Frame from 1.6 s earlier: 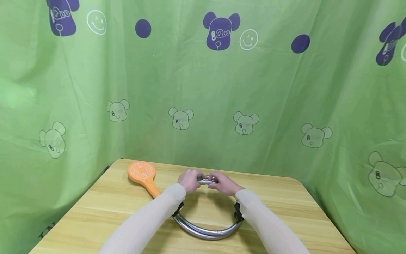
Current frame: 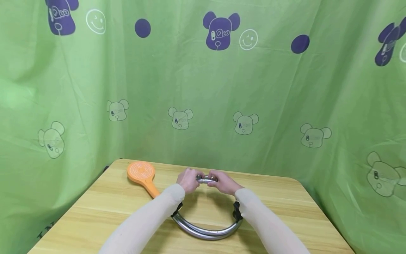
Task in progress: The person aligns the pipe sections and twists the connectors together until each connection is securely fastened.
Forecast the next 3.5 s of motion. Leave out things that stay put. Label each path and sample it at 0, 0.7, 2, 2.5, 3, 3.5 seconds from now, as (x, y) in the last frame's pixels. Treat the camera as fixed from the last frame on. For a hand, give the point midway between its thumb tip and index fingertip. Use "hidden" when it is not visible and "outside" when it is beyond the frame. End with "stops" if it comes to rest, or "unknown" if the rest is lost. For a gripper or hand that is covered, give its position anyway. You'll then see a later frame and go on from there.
small chrome valve connector: (199, 179) (201, 177) (221, 168) (226, 169) (232, 174) (235, 179)
right hand: (218, 182) (217, 182) (236, 175) (240, 176) (245, 181) (250, 186)

